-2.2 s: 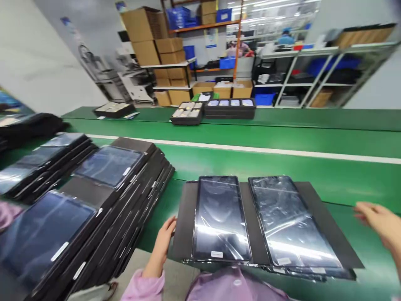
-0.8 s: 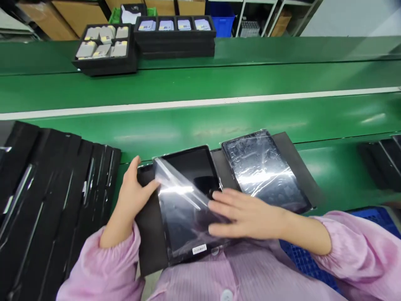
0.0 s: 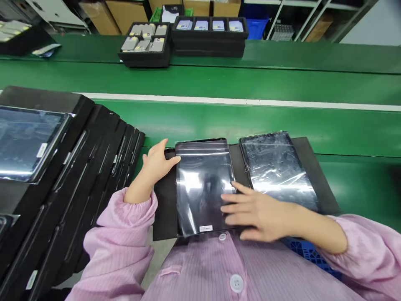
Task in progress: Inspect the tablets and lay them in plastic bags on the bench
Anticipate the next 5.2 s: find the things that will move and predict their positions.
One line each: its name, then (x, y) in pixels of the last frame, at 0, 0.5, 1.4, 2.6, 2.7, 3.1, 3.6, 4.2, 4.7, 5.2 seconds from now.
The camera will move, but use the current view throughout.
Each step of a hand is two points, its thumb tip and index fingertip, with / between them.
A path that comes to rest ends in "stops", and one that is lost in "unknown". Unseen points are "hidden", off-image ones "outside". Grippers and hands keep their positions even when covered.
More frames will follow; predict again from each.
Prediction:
grey tablet in clear plastic wrap: (204, 186) (204, 186) (204, 186) (204, 186) (204, 186) (194, 193) (210, 194) (240, 198) (255, 280) (258, 262)
grey tablet in clear plastic wrap: (277, 171) (277, 171) (277, 171) (269, 174) (276, 178) (252, 184) (203, 175) (243, 179) (256, 262) (258, 247)
left hand: (177, 157)/(167, 140) (271, 207)/(271, 197) (250, 164)/(243, 136) (247, 225)/(275, 218) (248, 229)/(278, 222) (187, 201)/(191, 182) (181, 196)/(175, 175) (203, 240)/(195, 214) outside outside
right hand: (240, 241)/(229, 231) (295, 128)/(288, 122) (321, 183)/(305, 182) (304, 168)/(303, 168) (296, 170)/(296, 171) (277, 184)/(264, 176) (215, 168)/(219, 174) (284, 232)/(273, 204) unknown

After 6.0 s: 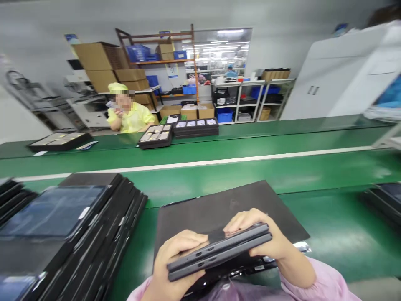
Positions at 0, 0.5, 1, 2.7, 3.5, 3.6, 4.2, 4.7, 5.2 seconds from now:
grey tablet in clear plastic wrap: (220, 258) (224, 244) (219, 248) (213, 213) (211, 206) stops
grey tablet in clear plastic wrap: (218, 247) (219, 235) (212, 241) (220, 210) (216, 204) stops
right hand: (252, 263)/(242, 231) (247, 263)/(243, 225) (247, 261)/(240, 226) (212, 230)/(211, 194) (210, 177)/(207, 174) (209, 176)/(207, 174) (212, 176)/(211, 174) (210, 177)/(209, 175) (212, 182)/(210, 174)

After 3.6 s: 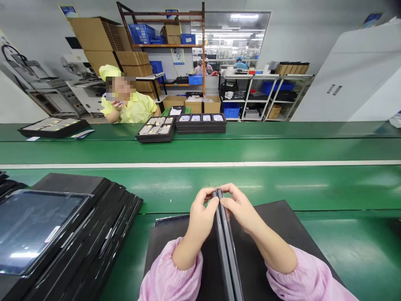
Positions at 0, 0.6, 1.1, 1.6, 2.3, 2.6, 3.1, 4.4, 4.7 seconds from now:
grey tablet in clear plastic wrap: (224, 247) (225, 249) (224, 249) (225, 248) (231, 259) (236, 273) (241, 286) (243, 241) (239, 227)
grey tablet in clear plastic wrap: (231, 245) (238, 247) (235, 247) (235, 246) (239, 256) (244, 271) (250, 284) (253, 241) (248, 227)
left hand: (216, 199)/(218, 194) (217, 202)/(217, 194) (217, 203)/(217, 194) (220, 213)/(218, 193) (224, 219)/(222, 192) (225, 217)/(221, 189) (233, 300)/(226, 241) (220, 178)/(228, 174) (215, 172)/(224, 173)
right hand: (223, 201)/(218, 194) (227, 201)/(224, 194) (224, 203)/(221, 196) (227, 211)/(221, 194) (227, 218)/(221, 194) (229, 217)/(222, 191) (254, 281)/(242, 238) (232, 182)/(225, 171) (229, 175)/(219, 169)

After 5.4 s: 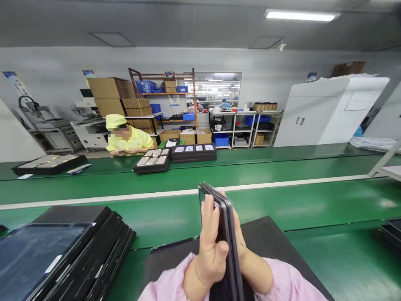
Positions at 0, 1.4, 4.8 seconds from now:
grey tablet in clear plastic wrap: (219, 238) outside (229, 261)
grey tablet in clear plastic wrap: (232, 237) outside (288, 269)
left hand: (215, 236)/(209, 211) (218, 229)/(215, 214) outside/(211, 283)

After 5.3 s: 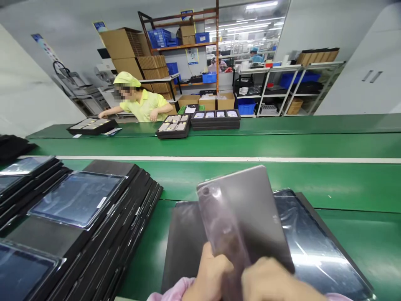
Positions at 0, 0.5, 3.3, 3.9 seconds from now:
grey tablet in clear plastic wrap: (246, 230) (240, 227) (312, 219) (312, 219)
left hand: (228, 265)/(229, 250) (212, 234)/(197, 208) (189, 230)/(187, 227) outside/(182, 297)
right hand: (272, 274)/(271, 287) (256, 235)/(249, 216) (342, 247)/(336, 232) (264, 250)/(262, 235)

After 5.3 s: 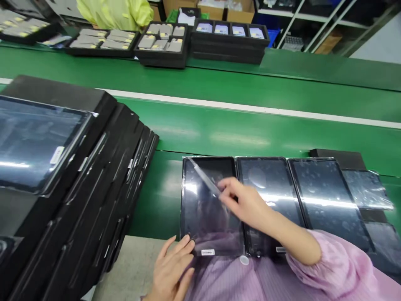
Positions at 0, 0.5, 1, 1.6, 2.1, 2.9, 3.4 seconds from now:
clear plastic wrap with white label: (210, 209) (213, 237) (215, 206) (228, 201) stops
clear plastic wrap with white label: (269, 196) (269, 196) (269, 196) (269, 196) (240, 172) (280, 229) (252, 196)
left hand: (187, 268)/(194, 260) (195, 253)/(202, 247) (233, 167)/(223, 149) (268, 243)/(260, 247) (224, 191)/(219, 200) (274, 237)/(270, 236) (289, 162)/(279, 148)
right hand: (225, 196)/(218, 189) (258, 239)/(251, 237) (311, 220)/(307, 208) (325, 220)/(316, 208) (334, 200)/(319, 194) (339, 239)/(325, 226) (378, 231)/(360, 217)

